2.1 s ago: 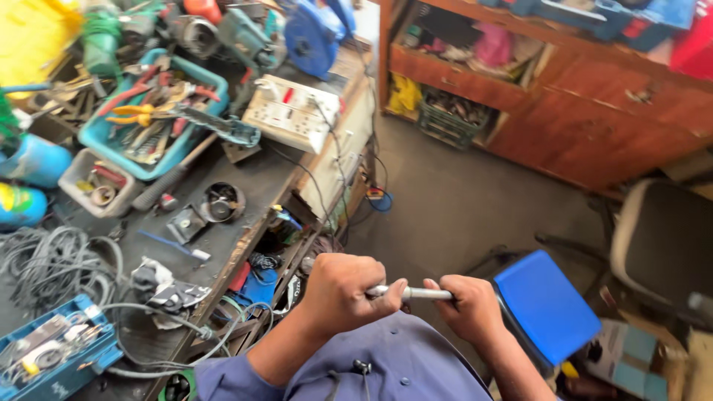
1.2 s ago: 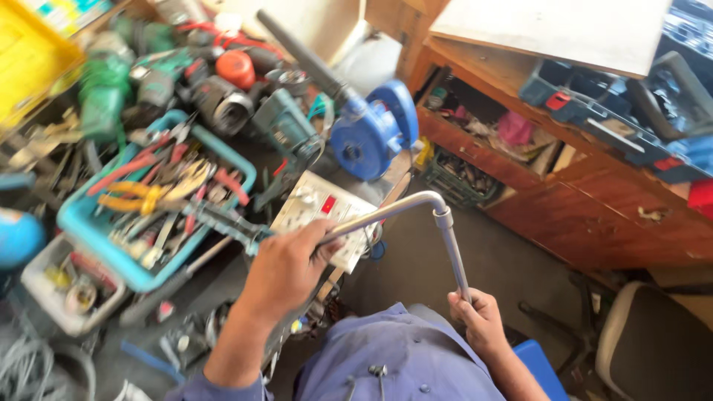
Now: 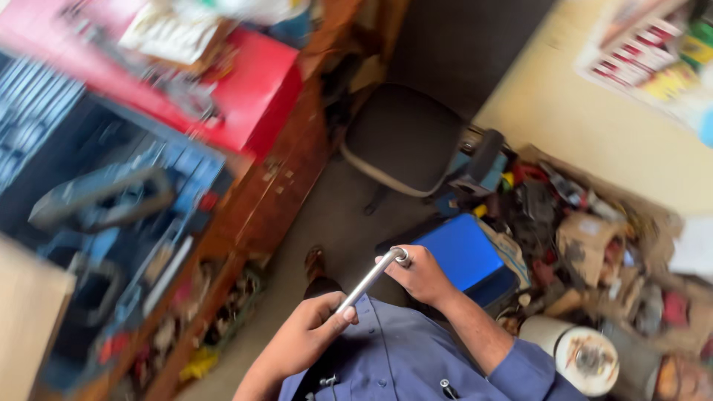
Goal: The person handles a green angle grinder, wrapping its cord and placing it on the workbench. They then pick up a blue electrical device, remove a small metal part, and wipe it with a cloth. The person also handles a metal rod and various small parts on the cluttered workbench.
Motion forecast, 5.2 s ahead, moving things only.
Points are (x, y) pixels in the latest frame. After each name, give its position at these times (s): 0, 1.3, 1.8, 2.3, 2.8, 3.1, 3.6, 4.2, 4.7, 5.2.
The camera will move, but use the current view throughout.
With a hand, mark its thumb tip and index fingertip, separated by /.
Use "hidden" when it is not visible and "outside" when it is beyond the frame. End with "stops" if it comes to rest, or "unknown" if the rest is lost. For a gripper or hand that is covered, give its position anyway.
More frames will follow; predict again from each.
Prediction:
L-shaped steel socket wrench: (379, 271) outside hidden hidden hidden hidden hidden hidden hidden hidden
left hand: (355, 313)/(347, 325) outside outside/(639, 3) unknown
right hand: (385, 265)/(385, 269) (489, 372)/(506, 391) unknown

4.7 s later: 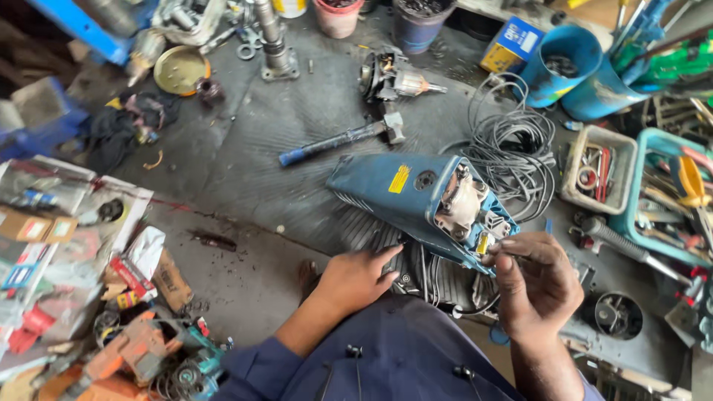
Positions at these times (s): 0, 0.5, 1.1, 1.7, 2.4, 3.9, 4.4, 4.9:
black and white rag: (517, 285) (517, 285) (517, 285) (517, 285) (517, 285) (397, 308) (358, 281) (357, 276)
left hand: (393, 278)/(398, 249) (388, 266)/(402, 248) (364, 253)/(389, 259) (399, 277)/(399, 254) (393, 268)/(392, 264) (154, 250)/(157, 236) (114, 174)/(108, 165) (125, 147)/(112, 142)
right hand: (501, 258)/(505, 248) (504, 286)/(515, 278) (464, 312)/(474, 305) (432, 301)/(444, 297) (434, 303)/(447, 298) (413, 307)/(422, 305) (367, 268)/(379, 265) (374, 267)/(384, 265)

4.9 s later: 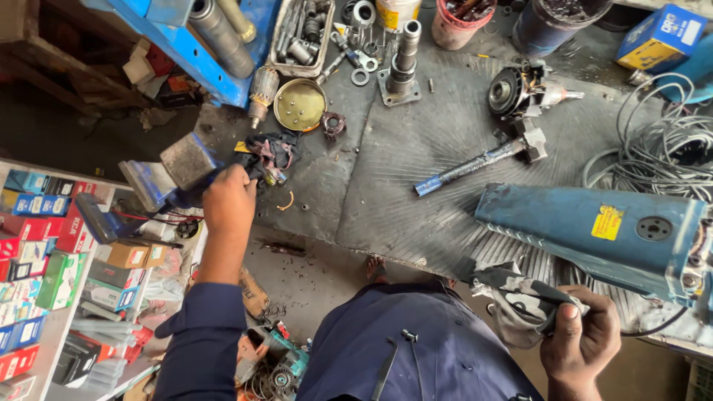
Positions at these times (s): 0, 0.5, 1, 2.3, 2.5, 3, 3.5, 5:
blue power tool housing: (596, 234) (596, 234) (596, 234) (631, 256) (639, 256) (651, 248) (656, 251) outside
black and white rag: (521, 305) (511, 299) (486, 291) outside stops
left hand: (254, 182)/(243, 178) (255, 195)/(263, 180) (496, 317)/(511, 293) (640, 278)/(639, 230) (637, 278)/(642, 238) (643, 274)/(647, 232) (642, 274)/(644, 231) outside
right hand: (572, 307)/(568, 299) (554, 305)/(557, 291) (495, 328)/(523, 294) outside outside outside outside outside

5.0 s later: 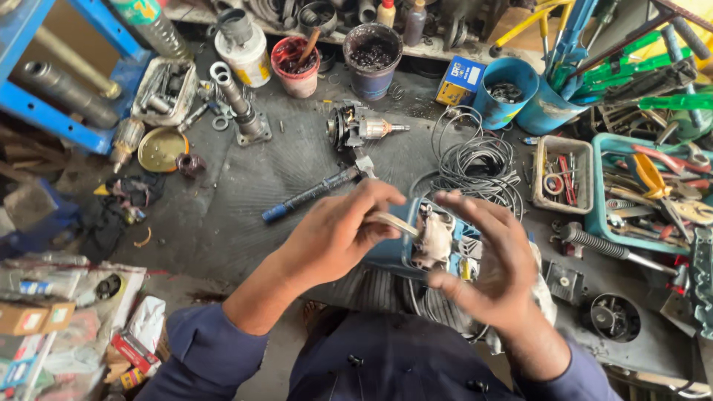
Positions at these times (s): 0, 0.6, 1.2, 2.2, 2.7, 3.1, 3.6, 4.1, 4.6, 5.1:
blue power tool housing: (426, 239) (401, 238) (405, 239) (403, 234) (402, 235) (400, 236) (413, 235) (406, 237) (405, 247) (407, 240)
steel hex key: (392, 222) (383, 228) (390, 227) (384, 225) (369, 227) (358, 241) (409, 228) (361, 208) (377, 227) (370, 250)
left hand: (401, 231)/(401, 202) (377, 226)/(387, 221) (381, 238)/(382, 226) (380, 229)/(369, 229) (358, 227)/(345, 229) (344, 267)/(339, 273) (443, 290)/(408, 268) (355, 189)/(339, 200) (386, 198)/(351, 192) (375, 223)/(340, 234)
right hand: (418, 268)/(456, 200) (391, 281)/(440, 201) (388, 278)/(440, 203) (390, 275)/(440, 198) (393, 279)/(443, 193) (391, 274)/(441, 198) (401, 269)/(441, 197) (394, 274)/(444, 196) (394, 279)/(444, 207) (395, 277)/(445, 203)

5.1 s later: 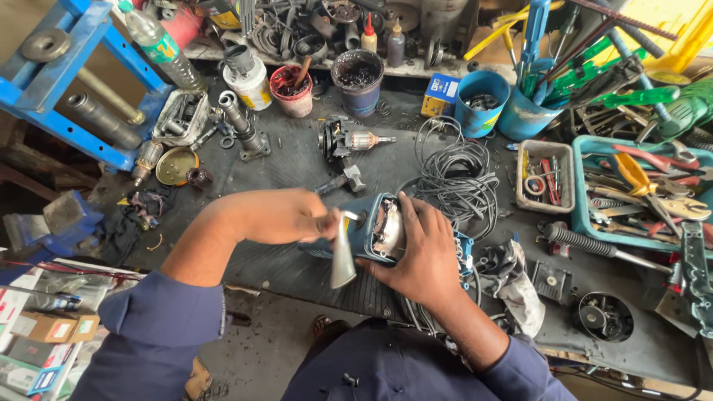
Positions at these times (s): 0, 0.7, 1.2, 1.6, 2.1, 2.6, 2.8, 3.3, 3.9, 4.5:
blue power tool housing: (373, 228) (374, 231) (372, 233) (379, 235) (388, 246) (400, 238) (399, 239) (394, 247) stops
steel hex key: (342, 239) (350, 239) (359, 210) (350, 245) (339, 249) (340, 273) (355, 255) (281, 278) (315, 281) hidden
small dark threaded plug: hidden hidden (358, 218) (360, 218) (362, 224) (363, 227) (362, 225) (297, 264) (311, 281) (310, 280)
left hand: (341, 211)/(318, 227) (329, 218)/(336, 228) (331, 232)/(355, 216) (306, 288)/(341, 252) (295, 263)/(314, 242) (362, 228)/(352, 232) (359, 211)/(354, 227) (299, 241)/(305, 260) (313, 252)/(316, 273) (284, 217)/(289, 197)
right hand: (365, 263)/(404, 193) (365, 263)/(405, 193) (367, 264)/(404, 193) (366, 264)/(405, 192) (367, 270)/(405, 193) (359, 245)/(375, 214) (356, 233)/(369, 214) (297, 272)/(299, 247) (308, 281)/(315, 256) (304, 295)/(316, 270)

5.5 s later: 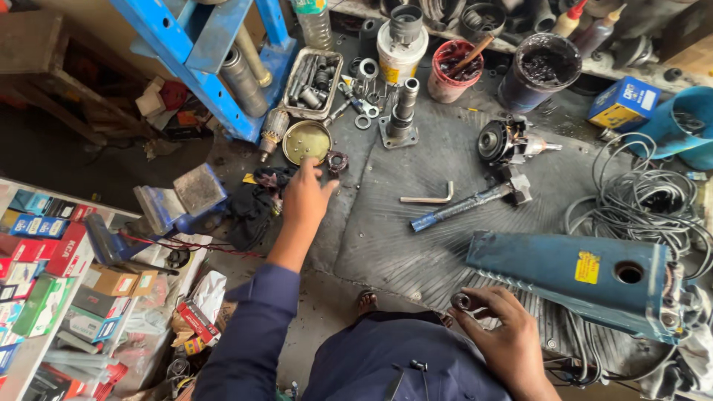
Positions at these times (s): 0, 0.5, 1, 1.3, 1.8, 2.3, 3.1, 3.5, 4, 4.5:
small dark threaded plug: (462, 301) (446, 302) (449, 325) (454, 330) (416, 288) (390, 217) stops
greasy round gear part: (336, 163) (359, 128) stops
dark rag with pink patches: (256, 206) (256, 206) (271, 190) (275, 189) (275, 186) (272, 180) (275, 193) (268, 200) stops
small yellow screwdriver: hidden hidden hidden hidden hidden (300, 216) (394, 229) (390, 232) (601, 262) outside
left hand: (338, 183)/(318, 162) (358, 143)/(344, 116) (278, 215)/(271, 190) (260, 193)/(257, 176) (279, 211)/(286, 205) (287, 210)/(288, 206) (260, 217)/(284, 191) (245, 241)/(257, 216) (248, 231)/(250, 222) (268, 222)/(257, 221)
right hand: (456, 314)/(465, 290) (438, 315)/(443, 292) (445, 342)/(445, 318) (452, 351)/(451, 325) (407, 304)/(413, 283) (369, 248)/(388, 224) (390, 257)/(399, 246) (390, 249)/(399, 235) (612, 276)/(624, 265) outside

